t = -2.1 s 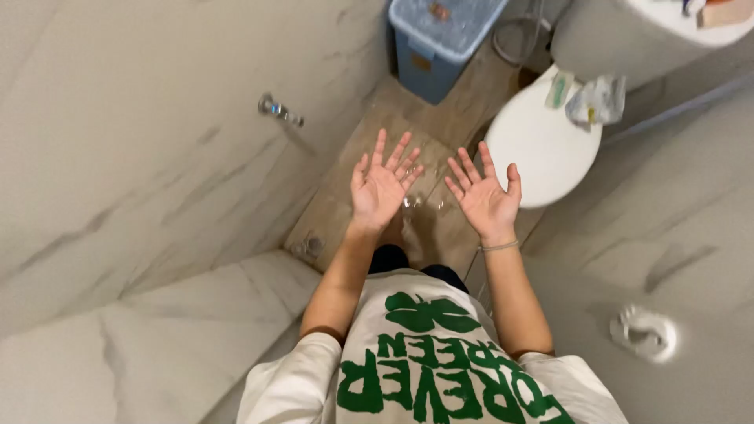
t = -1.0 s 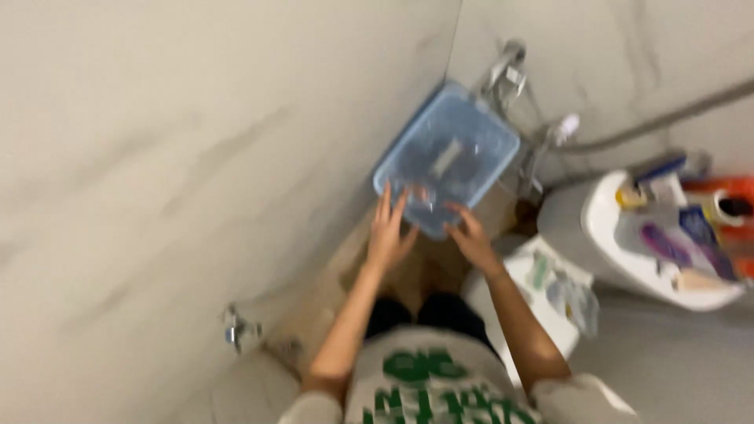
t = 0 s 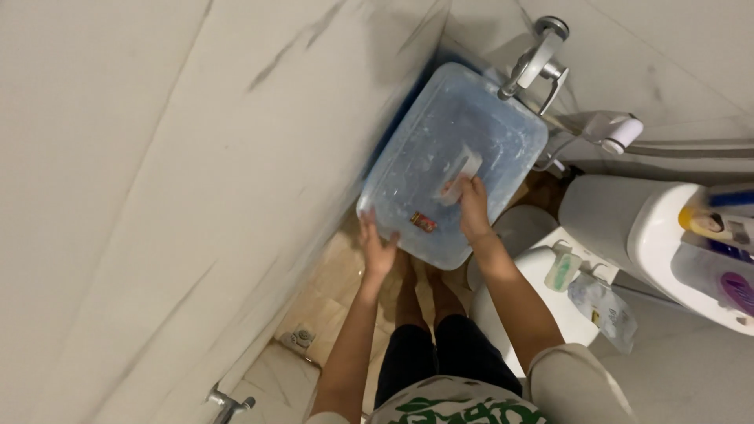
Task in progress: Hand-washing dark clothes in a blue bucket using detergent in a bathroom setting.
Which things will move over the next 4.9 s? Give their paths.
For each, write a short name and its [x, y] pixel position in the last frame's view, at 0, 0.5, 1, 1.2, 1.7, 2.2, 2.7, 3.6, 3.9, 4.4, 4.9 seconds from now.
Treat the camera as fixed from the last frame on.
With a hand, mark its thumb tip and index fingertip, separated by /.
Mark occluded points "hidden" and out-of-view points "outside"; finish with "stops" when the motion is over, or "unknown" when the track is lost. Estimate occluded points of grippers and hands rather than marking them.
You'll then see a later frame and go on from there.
translucent plastic lid: [452, 167] [474, 222] [468, 256] [466, 256] [497, 246] [518, 238] [507, 222] [521, 229] [510, 231] [499, 238] [499, 238]
blue rectangular bucket: [438, 153] [438, 153] [438, 153] [438, 153] [438, 153] [438, 153] [438, 153] [450, 172] [451, 170] [448, 172] [433, 176]
chrome mixer faucet lever: [554, 85] [554, 85] [554, 85] [554, 85] [554, 85] [554, 85] [554, 85] [554, 85] [554, 85] [554, 85] [531, 88]
left hand: [398, 231]/[369, 205] [415, 280]/[394, 261] [486, 289]/[481, 260] [487, 293]/[483, 265] [513, 264]/[503, 239] [517, 253]/[515, 231] [431, 258]/[420, 239] [434, 259]/[429, 253] [433, 252]/[419, 254] [433, 254]/[413, 250] [396, 281]/[395, 271]
right hand: [464, 175]/[455, 176] [523, 250]/[509, 258] [488, 260]/[471, 255] [487, 285]/[511, 268] [470, 309]/[501, 277] [530, 267]/[558, 248] [521, 243]/[542, 223] [515, 250]/[541, 234] [514, 251]/[539, 242] [534, 222]/[538, 213] [504, 112]/[521, 115]

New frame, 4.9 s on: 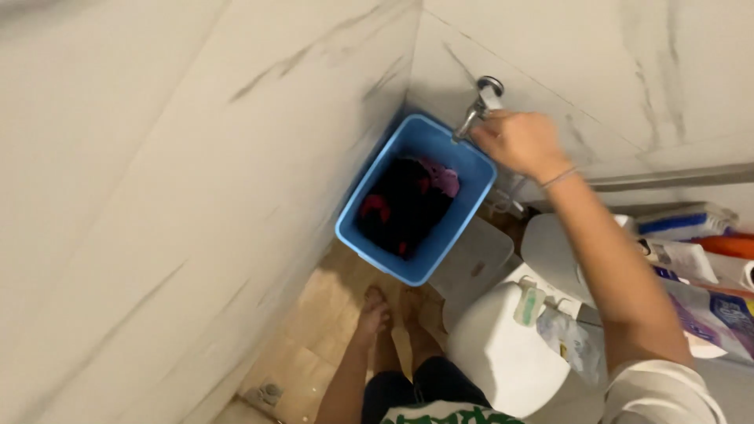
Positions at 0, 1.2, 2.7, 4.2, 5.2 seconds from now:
chrome mixer faucet lever: [495, 120] [508, 132] stops
left hand: [388, 298]/[386, 290] [394, 209]/[395, 201] [441, 151]/[446, 149] [417, 154]/[425, 170] [426, 157]/[443, 155]
right hand: [476, 133]/[488, 136] [469, 157]/[457, 164] [456, 163]/[443, 160] [472, 156]/[471, 149] [471, 161]/[460, 151]

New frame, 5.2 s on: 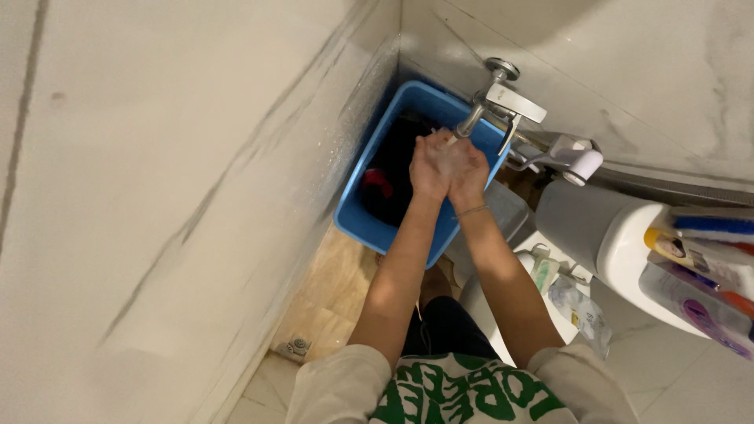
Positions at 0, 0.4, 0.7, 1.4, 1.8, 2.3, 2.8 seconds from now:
left hand: [420, 137]/[440, 132] [376, 170]/[396, 188] [361, 187]/[369, 204] [411, 200]/[419, 196] [396, 202]/[404, 201] [377, 203]/[384, 201] [383, 206]/[369, 212]
right hand: [471, 146]/[458, 135] [475, 154]/[465, 166] [459, 187]/[458, 173] [452, 215]/[445, 209] [439, 208]/[447, 186] [454, 205]/[443, 228] [426, 229]/[437, 232]

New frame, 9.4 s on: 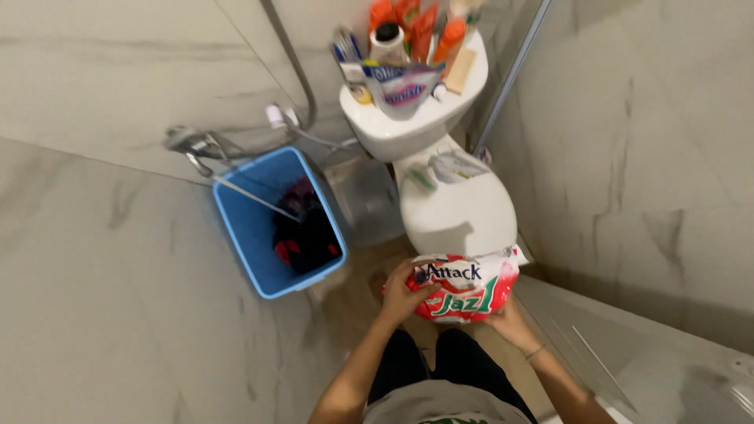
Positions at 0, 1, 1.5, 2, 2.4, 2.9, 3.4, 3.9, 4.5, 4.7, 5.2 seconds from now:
red and white detergent bag: [462, 287] [456, 245] [450, 233] stops
white bathroom door: [648, 359] [648, 359] [675, 383] outside outside outside outside outside outside outside outside
left hand: [437, 285]/[430, 262] [445, 246]/[438, 225] [454, 244]/[454, 228] [644, 334]/[665, 327] outside outside outside outside outside outside outside
right hand: [476, 313]/[488, 276] [476, 260]/[489, 241] [595, 320]/[605, 323] [548, 365]/[549, 364] outside outside outside outside outside outside outside

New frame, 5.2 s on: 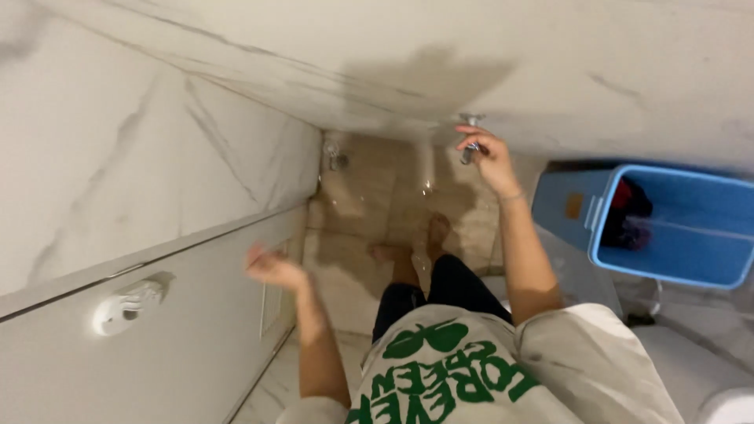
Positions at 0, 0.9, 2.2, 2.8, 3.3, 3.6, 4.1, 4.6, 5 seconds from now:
left hand: [261, 255]/[260, 251] [451, 149]/[460, 152] [383, 225]/[381, 224] [466, 158]/[472, 151] [468, 160]/[473, 154] [465, 152]/[477, 149] [457, 154]/[471, 147] [462, 155]/[466, 154] [464, 154]/[475, 150]
right hand: [478, 155]/[465, 147] [479, 147]/[468, 152] [485, 151]/[467, 147] [492, 151]/[477, 147] [487, 152]/[474, 150] [491, 146]/[473, 145] [495, 147]/[474, 146] [498, 149]/[476, 150] [501, 154]/[486, 148]

